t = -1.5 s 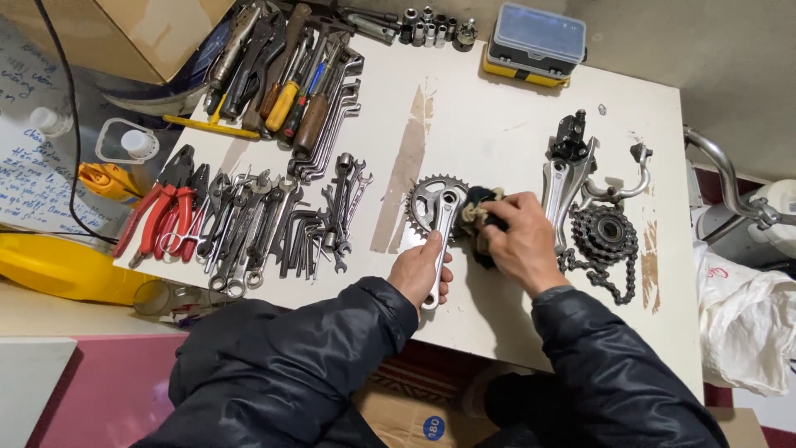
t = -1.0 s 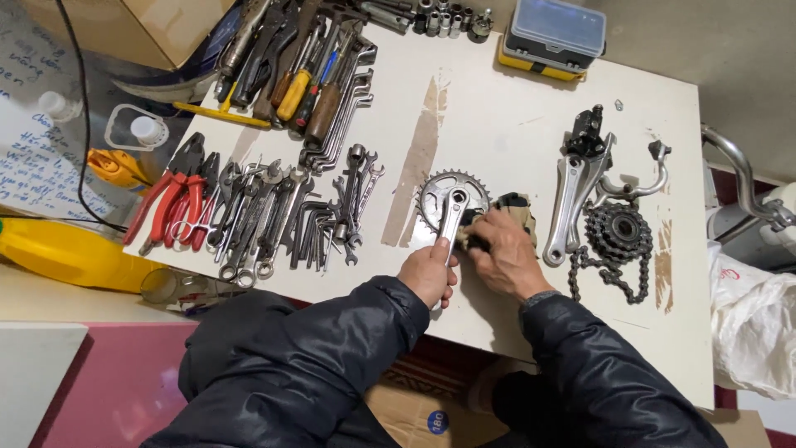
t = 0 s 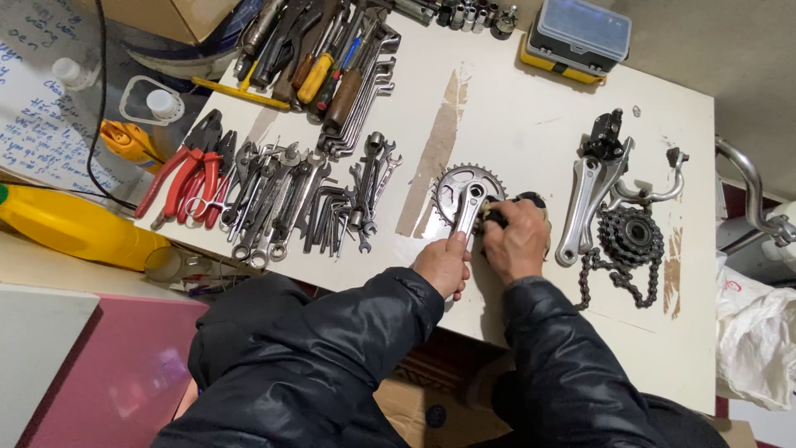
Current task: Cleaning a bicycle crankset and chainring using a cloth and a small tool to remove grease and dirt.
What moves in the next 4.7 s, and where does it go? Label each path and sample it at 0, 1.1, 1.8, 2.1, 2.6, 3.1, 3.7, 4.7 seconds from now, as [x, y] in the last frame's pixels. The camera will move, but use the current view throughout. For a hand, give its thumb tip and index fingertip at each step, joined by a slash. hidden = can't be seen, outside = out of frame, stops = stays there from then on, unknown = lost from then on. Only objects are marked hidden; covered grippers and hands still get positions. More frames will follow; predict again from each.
black and tan cloth: [507, 214] [509, 215] [513, 213] [510, 216] [507, 207] [511, 210] [507, 199] [500, 188]
right hand: [490, 226]/[493, 212] [485, 235]/[488, 217] [489, 224]/[493, 212] [483, 236]/[488, 222] [494, 214]/[502, 202] [505, 214]/[513, 205] [509, 201]/[512, 189] [507, 187]/[499, 177]

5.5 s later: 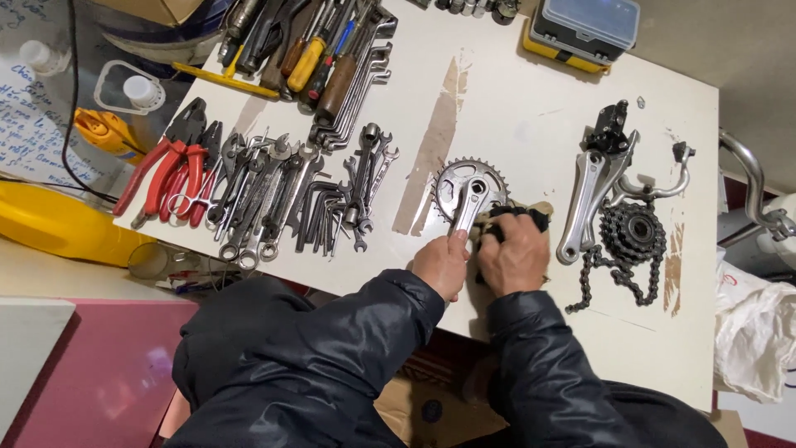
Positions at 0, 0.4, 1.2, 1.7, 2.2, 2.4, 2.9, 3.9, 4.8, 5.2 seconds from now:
silver crank arm with chainring: [470, 202] [470, 202] [469, 201] [467, 201] [469, 202] [470, 201] [469, 200] [471, 201] [469, 193] [502, 190]
black and tan cloth: [512, 219] [514, 216] [503, 203] [502, 203] [504, 203] [504, 202] [505, 208] [510, 199] [600, 223] [613, 242]
left hand: [458, 229]/[464, 262] [459, 230]/[465, 263] [457, 230]/[465, 262] [458, 228]/[465, 260] [459, 229]/[465, 262] [459, 231]/[465, 262] [457, 230]/[463, 262] [457, 230]/[465, 262] [454, 219]/[463, 252] [475, 199]/[457, 234]
right hand: [490, 239]/[495, 227] [492, 234]/[496, 220] [496, 210]/[499, 195] [498, 211]/[498, 197] [503, 205]/[507, 194] [504, 207]/[511, 196] [506, 210]/[514, 202] [514, 196]/[518, 191] [647, 163]/[651, 159] [664, 184]/[668, 188]

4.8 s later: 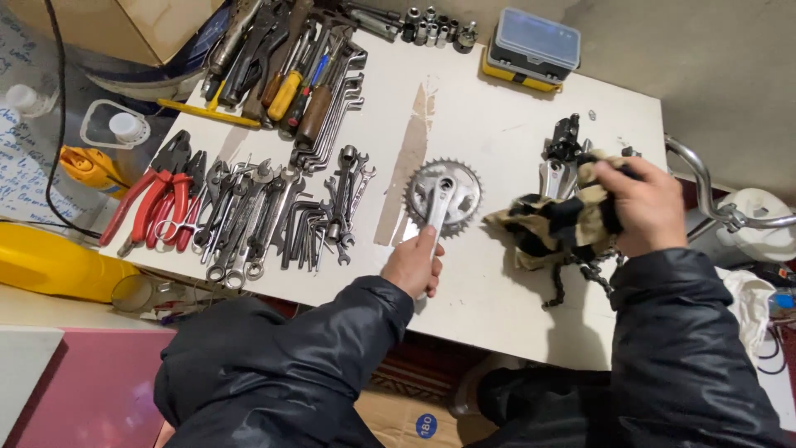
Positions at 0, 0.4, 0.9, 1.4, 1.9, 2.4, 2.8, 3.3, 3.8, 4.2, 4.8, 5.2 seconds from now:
silver crank arm with chainring: [442, 202] [470, 196] [471, 241] [467, 222] stops
black and tan cloth: [562, 221] [575, 237] [519, 260] [512, 254] [561, 247] [515, 241] [581, 233] [501, 238] [496, 241] [491, 254] [493, 247] [499, 244]
left hand: [430, 226]/[440, 256] [447, 206]/[433, 240] [444, 239]/[421, 249] [414, 193]/[409, 193] [419, 189]/[400, 191] [454, 214]/[433, 185] [468, 230]/[475, 211] [477, 234]/[474, 215] stops
right hand: [595, 164]/[599, 161] [612, 181]/[615, 185] [518, 229]/[517, 224] [515, 247]/[504, 238] [591, 200]/[595, 190] [513, 271]/[505, 232] [572, 224]/[597, 203] [502, 233]/[505, 218] [499, 241]/[501, 226] [492, 252]/[496, 238] [500, 240]/[507, 235] [507, 243]/[514, 237]

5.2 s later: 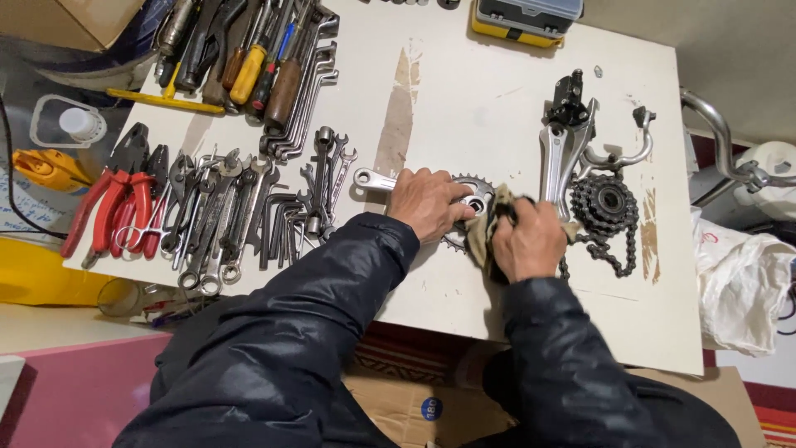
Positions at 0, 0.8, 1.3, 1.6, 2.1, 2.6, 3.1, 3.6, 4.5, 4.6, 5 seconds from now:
silver crank arm with chainring: [460, 204] [461, 203] [456, 215] [452, 220] [450, 219] [448, 214] stops
black and tan cloth: [498, 224] [489, 239] [505, 228] [504, 234] [503, 241] [494, 226] [496, 224] [492, 218] [494, 217] [490, 211] [493, 228]
left hand: [475, 214]/[469, 195] [473, 212]/[468, 194] [474, 229]/[469, 207] [451, 201]/[434, 195] [462, 203]/[440, 227] [461, 201]/[435, 208] [461, 202]/[438, 211] stops
right hand: [506, 222]/[514, 215] [494, 241]/[501, 230] [515, 222]/[521, 208] [487, 241]/[499, 220] [500, 246]/[496, 233] [483, 242]/[481, 227] [486, 229]/[485, 215] [485, 214]/[483, 203] [489, 215]/[492, 209] [486, 204]/[486, 196] [483, 237]/[479, 225]

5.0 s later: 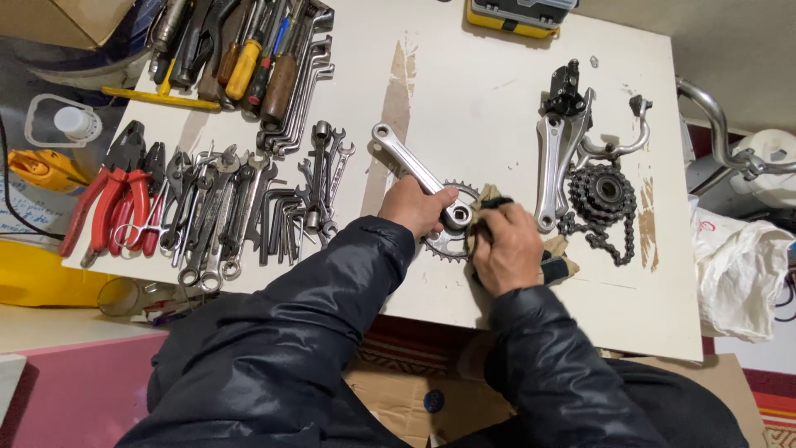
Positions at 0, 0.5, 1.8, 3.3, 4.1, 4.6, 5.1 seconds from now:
black and tan cloth: [491, 220] [494, 243] [494, 214] [491, 231] [487, 214] [487, 212] [486, 200]
left hand: [461, 192]/[438, 205] [458, 193]/[438, 207] [463, 198]/[444, 212] [467, 203]/[449, 186] [471, 196]/[439, 162] stops
right hand: [482, 229]/[478, 217] [491, 246]/[497, 242] [492, 219]/[491, 212] [484, 249]/[488, 217] [484, 225]/[476, 214] [486, 224]/[479, 216] [486, 194]/[485, 185]

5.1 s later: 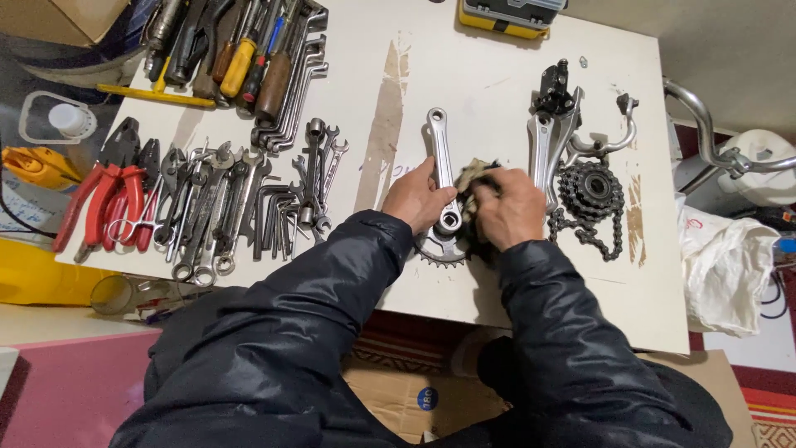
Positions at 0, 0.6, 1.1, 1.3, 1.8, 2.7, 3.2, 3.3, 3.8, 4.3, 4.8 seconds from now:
black and tan cloth: [479, 197] [494, 190] [514, 172] [517, 170] [499, 173] [506, 168] [504, 168] [502, 174] stops
right hand: [479, 190]/[478, 181] [496, 196]/[510, 179] [518, 158]/[530, 145] [524, 147]/[540, 139] [479, 230]/[477, 209] [471, 203]/[464, 187] [466, 204]/[461, 190] [472, 218]/[466, 205] [472, 217]/[467, 202] [469, 221]/[465, 203] [470, 211]/[468, 196]

